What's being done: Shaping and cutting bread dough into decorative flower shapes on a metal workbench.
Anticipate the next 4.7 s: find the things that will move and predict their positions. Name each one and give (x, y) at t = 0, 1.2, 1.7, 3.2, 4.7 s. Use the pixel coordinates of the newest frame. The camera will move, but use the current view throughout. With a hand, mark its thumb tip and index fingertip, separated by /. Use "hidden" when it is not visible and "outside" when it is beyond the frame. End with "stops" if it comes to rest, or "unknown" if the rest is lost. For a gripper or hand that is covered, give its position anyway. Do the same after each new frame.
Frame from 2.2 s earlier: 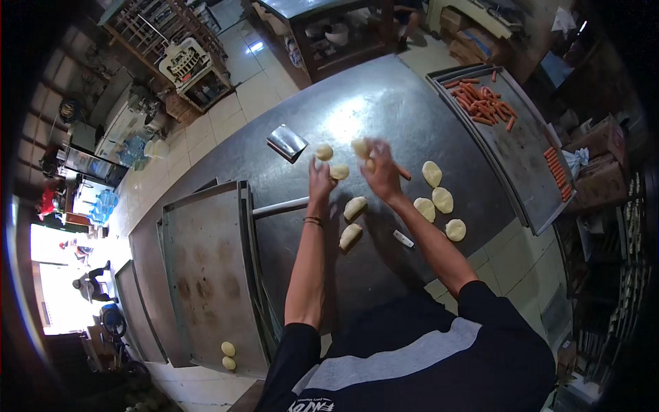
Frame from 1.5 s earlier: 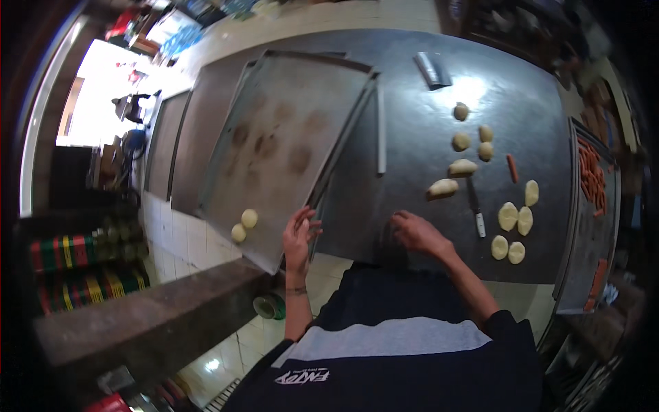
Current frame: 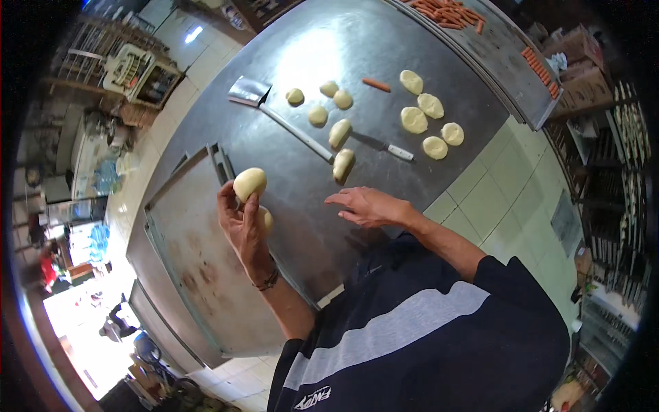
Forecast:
white-handled knife: (384, 146) (384, 146) (384, 146) (384, 146) (370, 210)
orange sausage: (377, 84) (373, 96) (397, 128) hidden hidden
pale oval dough piece: (414, 119) (414, 119) (414, 119) (375, 131) (352, 215)
round dough ball: (249, 183) (367, 99) stops
round dough ball: (264, 219) (366, 121) stops
left hand: (255, 191)/(237, 180) (320, 165)/(302, 152) (388, 136)/(388, 120) (368, 149)/(366, 133) (347, 215)/(329, 199)
right hand: (340, 216)/(328, 202) (383, 98)/(378, 93) (408, 125)/(405, 118) (399, 118)/(396, 118) (392, 215)/(374, 196)

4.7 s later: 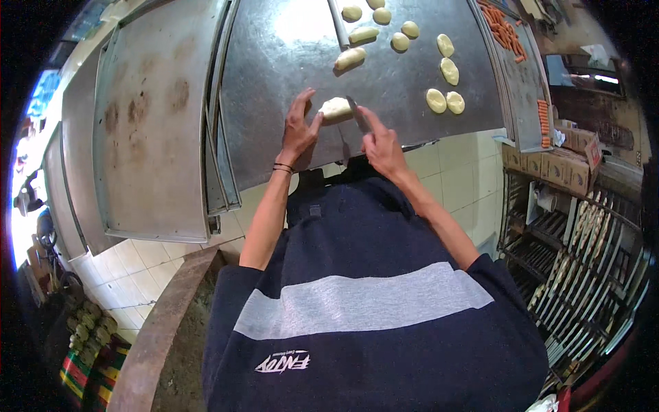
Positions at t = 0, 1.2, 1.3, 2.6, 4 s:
white-handled knife: (357, 114) (348, 115) (349, 115) (352, 110) (335, 141)
left hand: (322, 114)/(314, 88) (344, 116)/(338, 105) (344, 115)/(337, 105) (347, 111)/(341, 105) (312, 127)/(311, 117)
right hand: (371, 135)/(364, 108) (363, 132)/(352, 107) (363, 133)/(352, 108) (370, 130)/(353, 106) (353, 163)/(340, 133)

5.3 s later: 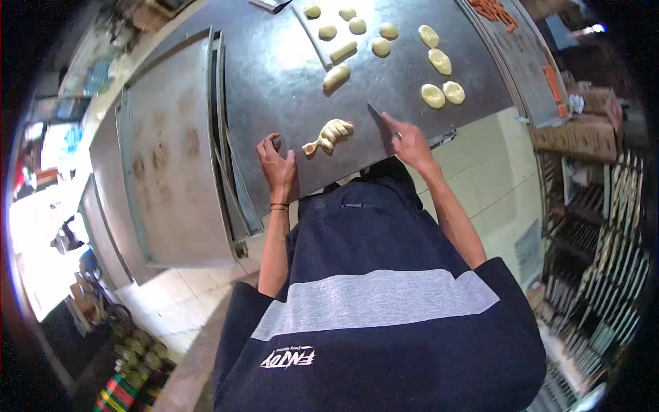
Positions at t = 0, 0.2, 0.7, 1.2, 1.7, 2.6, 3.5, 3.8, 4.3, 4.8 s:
white-handled knife: (383, 121) (399, 103) (407, 97) stops
pale oval dough piece: (331, 135) (331, 135) (329, 132) (334, 134) (328, 121) (336, 118) (330, 127) (327, 129) (328, 138) (325, 138)
left hand: (292, 146)/(278, 135) (315, 125)/(310, 110) (329, 112)/(326, 106) (332, 113)/(327, 108) (329, 126)/(328, 108) (336, 119)/(312, 90) (325, 135)/(320, 133) (321, 137)/(313, 136) (313, 140)/(309, 135) (313, 138)/(309, 134)
right hand: (396, 137)/(383, 113) (380, 118)/(376, 95) (348, 125)/(342, 100) (346, 113)/(344, 109) (332, 121)/(330, 116) (347, 116)/(348, 114) (333, 141)/(336, 140) (333, 138)/(346, 128) (332, 138)/(343, 133) (329, 139)/(323, 134)

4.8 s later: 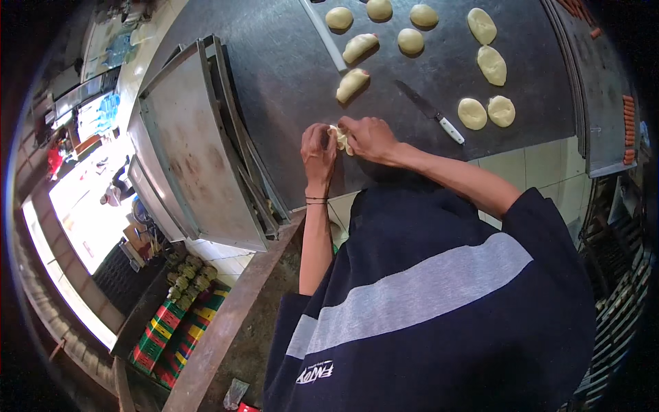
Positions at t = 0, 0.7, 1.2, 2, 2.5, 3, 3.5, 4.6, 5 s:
white-handled knife: (432, 112) (432, 112) (432, 112) (432, 112) (432, 112) (432, 112) (432, 112) (411, 104) (359, 136)
pale oval dough piece: (341, 138) (340, 134) (341, 138) (341, 138) (318, 150) (246, 232) (248, 215) (237, 234) (237, 234)
sausage-filled dough piece: (352, 84) (352, 84) (352, 84) (352, 84) (352, 84) (352, 84) (352, 84) (345, 89) (340, 141)
left hand: (331, 132)/(327, 127) (314, 134)/(315, 137) (341, 235)/(341, 239) (325, 145)/(311, 124) (323, 148)/(318, 130) (262, 224)/(247, 213) (254, 204)/(244, 196) (350, 88)/(344, 71) (348, 138)/(334, 121)
right hand: (347, 134)/(342, 126) (342, 150)/(327, 133) (375, 111)/(367, 102) (365, 134)/(362, 106) (330, 154)/(327, 128) (265, 219)/(243, 211) (269, 197)/(250, 183) (422, 113)/(423, 101) (382, 135)/(375, 123)

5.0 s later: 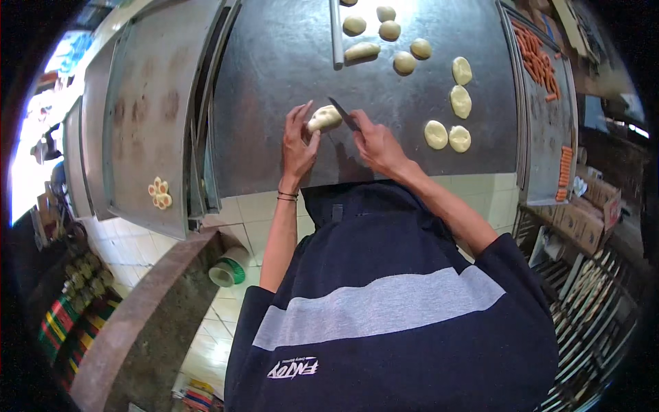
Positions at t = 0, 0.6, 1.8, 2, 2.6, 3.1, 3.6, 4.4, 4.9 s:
white-handled knife: (347, 117) (333, 130) (341, 131) (335, 120) (356, 137) (326, 128) (335, 143) (328, 132) (343, 156)
left hand: (319, 130)/(314, 107) (320, 133)/(317, 117) (330, 136)/(324, 125) (337, 126)/(329, 120) (320, 132)/(317, 118) (321, 131)/(317, 124) (315, 130)/(311, 123) (320, 133)/(316, 130) (308, 124)/(304, 121)
right hand: (359, 133)/(354, 121) (359, 159)/(342, 125) (371, 153)/(347, 125) (369, 145)/(344, 117) (377, 162)/(363, 131) (340, 153)/(334, 119) (353, 168)/(343, 136) (344, 157)/(333, 125) (361, 164)/(346, 136)

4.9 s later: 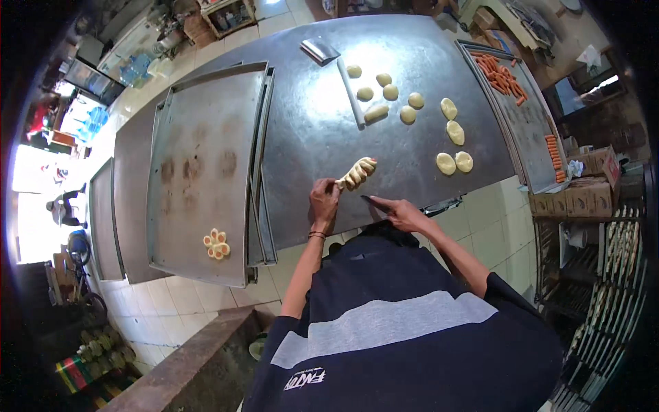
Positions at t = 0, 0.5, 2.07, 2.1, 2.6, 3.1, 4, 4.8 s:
white-handled knife: (376, 203) (425, 137) stops
sausage-filled dough piece: (357, 173) (355, 167) (351, 164) (353, 164) (351, 163) (352, 160) (354, 159) (337, 170)
left hand: (340, 184)/(335, 182) (337, 154)/(333, 144) (355, 168)/(353, 154) (355, 168)/(353, 154) (337, 158)/(335, 150) (350, 165)/(342, 157) (345, 167)/(342, 167) (327, 174)/(325, 171)
right hand: (391, 209)/(373, 187) (382, 160)/(382, 139) (354, 162)/(352, 156) (354, 161)/(352, 155) (353, 169)/(350, 163) (363, 163)/(365, 160) (358, 169)/(362, 167) (338, 170)/(354, 159)

